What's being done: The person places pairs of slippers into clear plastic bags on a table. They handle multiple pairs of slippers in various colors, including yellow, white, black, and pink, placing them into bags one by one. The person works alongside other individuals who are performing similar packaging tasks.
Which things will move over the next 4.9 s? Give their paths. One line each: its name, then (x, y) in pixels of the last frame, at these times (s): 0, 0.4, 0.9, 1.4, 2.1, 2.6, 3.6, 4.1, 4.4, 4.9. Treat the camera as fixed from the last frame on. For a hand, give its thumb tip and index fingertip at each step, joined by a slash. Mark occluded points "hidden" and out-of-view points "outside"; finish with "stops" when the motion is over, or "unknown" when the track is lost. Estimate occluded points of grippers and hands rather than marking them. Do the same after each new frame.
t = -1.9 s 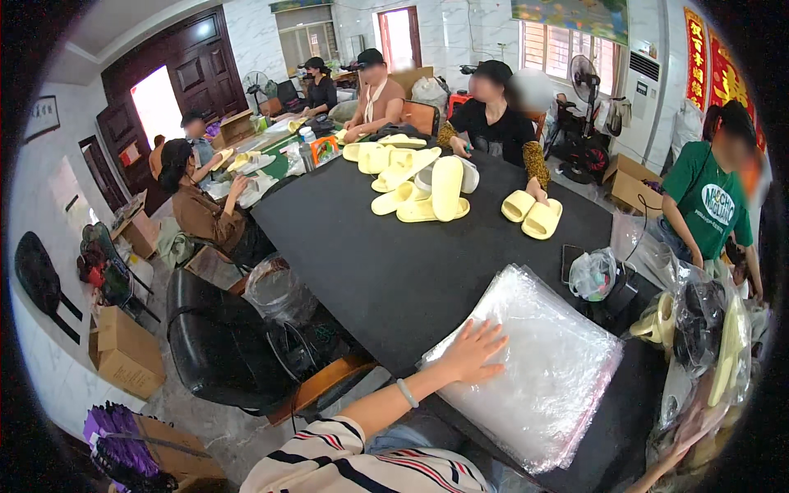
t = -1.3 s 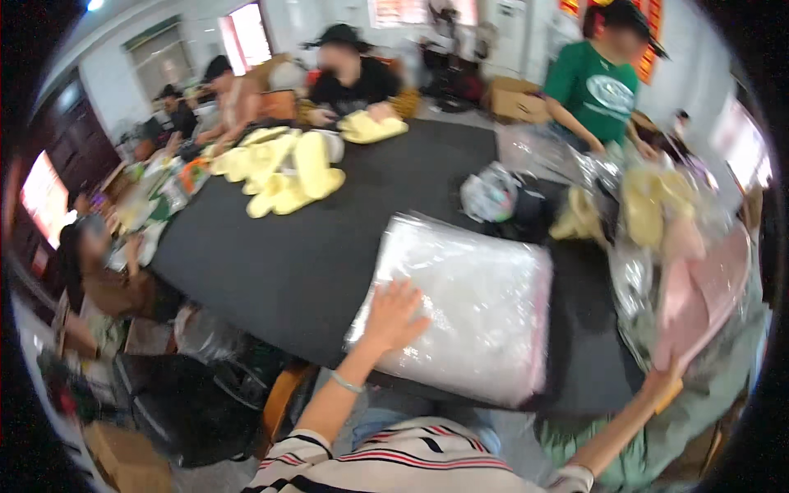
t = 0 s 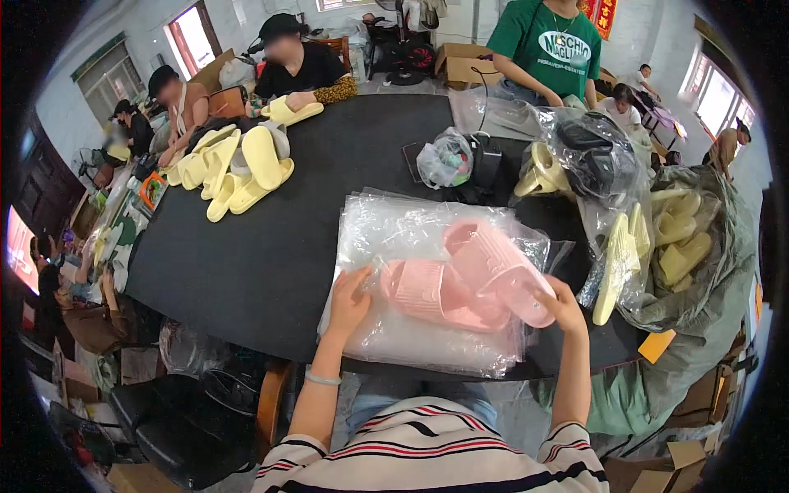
pair of pink slippers: (469, 281) (475, 271) (455, 280) (441, 277) (462, 289) (461, 291) (460, 290) (459, 290) (458, 290) (451, 297)
clear plastic bag: (466, 274) (464, 271) (441, 284) (430, 281) (423, 291) (418, 293) (421, 290) (423, 288) (421, 289) (429, 284)
left hand: (366, 292)/(367, 267) (353, 300)/(356, 288) (343, 311)/(348, 298) (346, 306)/(348, 295) (342, 293)/(338, 276) (379, 246)/(382, 247) (355, 227)/(357, 232) (354, 214)/(355, 216) (359, 212)/(358, 215) (364, 210)/(364, 216)
right hand: (532, 297)/(527, 281) (548, 261)/(523, 241) (506, 262)/(501, 246) (439, 285)/(438, 267) (464, 289)/(473, 281) (461, 293)/(464, 277) (458, 291)/(460, 271) (458, 293)/(459, 270) (461, 290)/(466, 282) (457, 298)/(464, 290)

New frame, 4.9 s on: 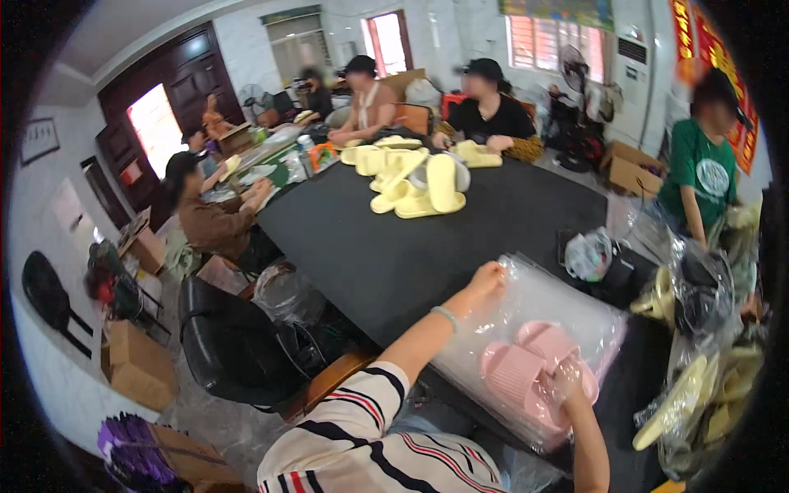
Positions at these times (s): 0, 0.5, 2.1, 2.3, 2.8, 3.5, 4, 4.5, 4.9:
pair of pink slippers: (538, 373) (535, 374) (665, 379) (603, 330) (624, 365) (619, 324) (567, 348) (581, 353) (565, 349)
left hand: (507, 269)/(504, 274) (502, 268)/(501, 276) (513, 322)/(506, 291) (511, 322)/(506, 288) (512, 321)/(505, 288) (510, 320)/(504, 289) (506, 309)/(508, 284) (522, 330)/(532, 309) (541, 374)/(547, 368)
right hand: (542, 376)/(551, 372) (547, 373)/(557, 364) (643, 380)/(652, 367) (560, 370)/(568, 353) (596, 390)/(606, 372) (615, 337)/(605, 344) (544, 354)/(551, 366) (541, 357)/(549, 367) (556, 375)/(559, 371)

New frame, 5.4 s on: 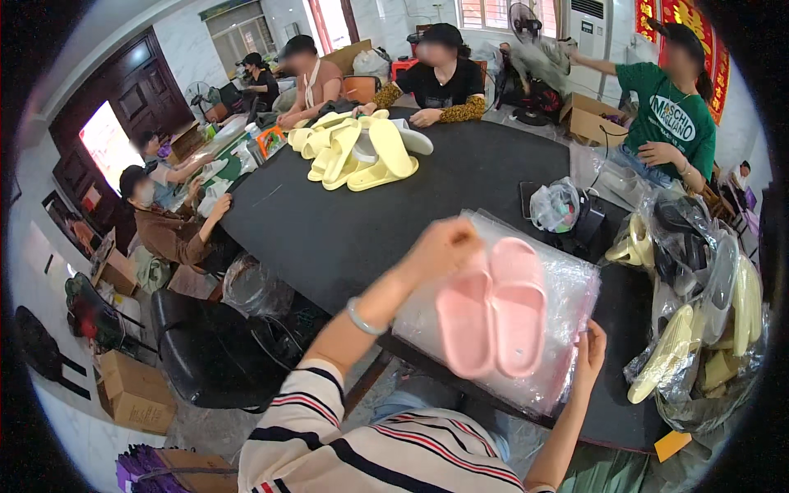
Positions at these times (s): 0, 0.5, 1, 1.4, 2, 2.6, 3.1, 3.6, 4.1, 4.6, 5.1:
pair of pink slippers: (493, 308) (309, 213) (294, 222) (275, 218) (281, 197) stops
pair of yellow slippers: (666, 351) (666, 351) (666, 351) (666, 351) (672, 343) (693, 347) (507, 309) (504, 312) (501, 310) (593, 332) (574, 300)
clear plastic bag: (664, 350) (664, 350) (664, 350) (664, 350) (674, 344) (692, 335) (495, 305) (495, 310) (496, 309) (494, 310) (490, 306)
left hand: (480, 243)/(471, 249) (308, 191)/(303, 189) (329, 250)/(331, 237) (283, 243)/(283, 233) (423, 286)/(426, 259) (454, 313)/(458, 285) (439, 305)/(445, 281) (388, 266)/(396, 261) (411, 288)/(419, 273) (410, 288)/(418, 274) (419, 296)/(429, 278)
right hand: (579, 337)/(583, 324) (536, 367)/(547, 345) (539, 367)/(546, 347) (540, 367)/(547, 348) (638, 369)/(674, 364) (647, 386)/(667, 381) (534, 393)/(536, 350) (535, 364)/(538, 330) (508, 318)/(494, 296) (594, 346)/(604, 324) (580, 321)/(593, 291)

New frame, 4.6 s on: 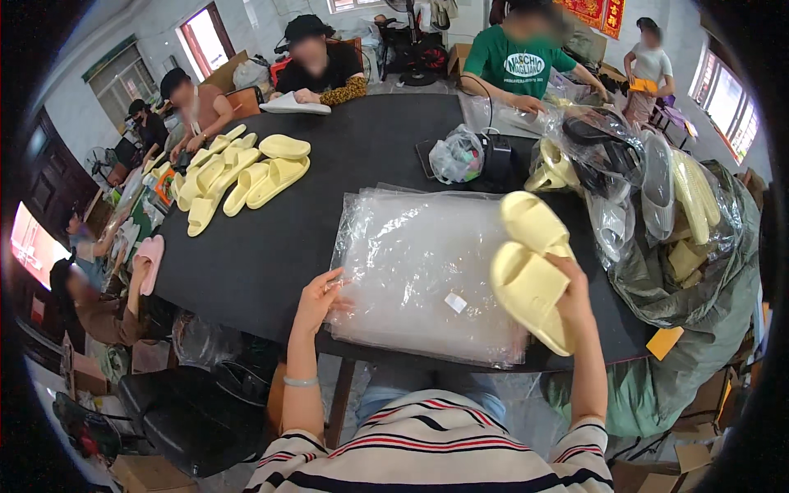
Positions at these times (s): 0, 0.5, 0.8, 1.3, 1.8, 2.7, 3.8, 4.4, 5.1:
pair of yellow slippers: (536, 269) (508, 246) (443, 280) (447, 281) (462, 280) (447, 267) (235, 246) (201, 254) (204, 254)
left hand: (337, 286)/(341, 269) (349, 290)/(353, 270) (352, 294)/(355, 273) (371, 213)/(366, 197) (404, 238)/(403, 220) (377, 226)/(381, 233) (271, 263)/(269, 249) (248, 260)/(231, 252) (362, 276)/(359, 249)
right hand: (543, 282)/(546, 257) (516, 266)/(519, 231) (446, 285)/(445, 258) (445, 287)/(443, 266) (462, 282)/(461, 258) (503, 248)/(496, 240) (485, 264)/(489, 246) (473, 269)/(478, 251) (460, 297)/(461, 266)

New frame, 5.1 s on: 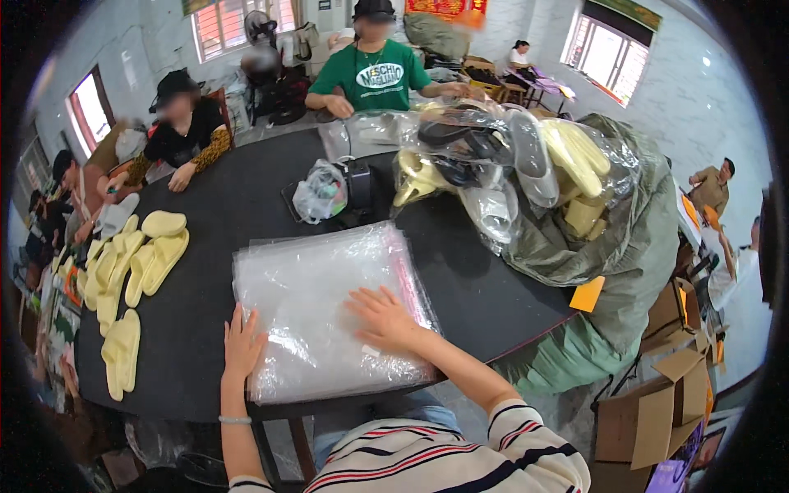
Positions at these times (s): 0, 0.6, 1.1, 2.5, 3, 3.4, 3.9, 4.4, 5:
pair of light grey slippers: (493, 212) (496, 211) (477, 259) (348, 325) (325, 322) (372, 314) (482, 274) (316, 310) (332, 317)
clear plastic bag: (493, 216) (496, 216) (479, 269) (343, 323) (327, 320) (338, 317) (337, 315) (332, 317) (328, 320)
left hand: (265, 335)/(255, 310) (265, 333)/(255, 309) (268, 333)/(257, 309) (265, 343)/(255, 332) (260, 341)/(240, 314) (250, 343)/(247, 326) (257, 346)/(248, 324) (263, 361)/(247, 322) (320, 365)/(309, 335)
right hand: (361, 330)/(352, 300) (510, 244)/(513, 232) (493, 207)/(500, 165) (379, 312)/(358, 296) (329, 325)/(307, 313) (389, 319)/(369, 306) (491, 260)/(485, 239) (327, 306)/(325, 282) (362, 297)/(351, 287)

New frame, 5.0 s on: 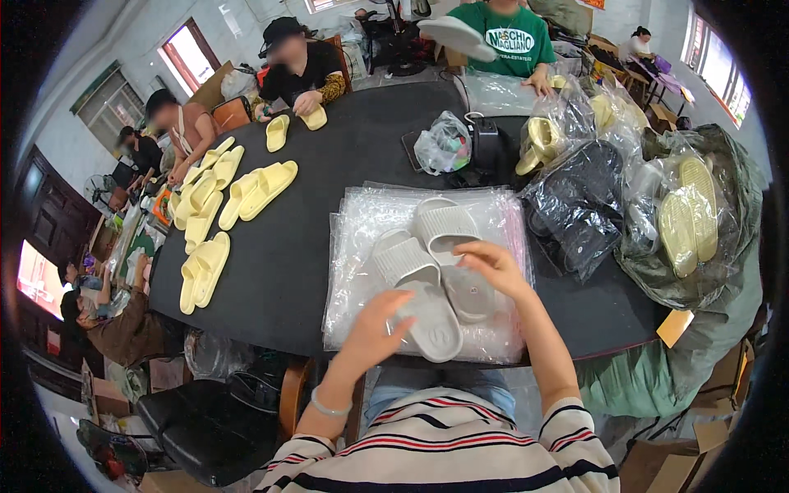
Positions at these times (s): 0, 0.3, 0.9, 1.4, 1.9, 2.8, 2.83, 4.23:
pair of light grey slippers: (434, 274) (441, 272) (442, 273) (440, 272) (440, 274) (422, 279) (414, 277) (221, 275)
left hand: (409, 320)/(406, 287) (447, 291)/(443, 268) (454, 300)/(440, 290) (452, 296)/(437, 284) (451, 294)/(438, 284) (374, 255)/(370, 264) (357, 248)/(353, 259) (246, 296)/(235, 285)
right hand: (469, 260)/(460, 247) (487, 241)/(482, 234) (481, 246)/(478, 236) (480, 245)/(478, 236) (481, 246)/(479, 236) (488, 241)/(485, 234) (490, 241)/(485, 236) (498, 246)/(495, 238)

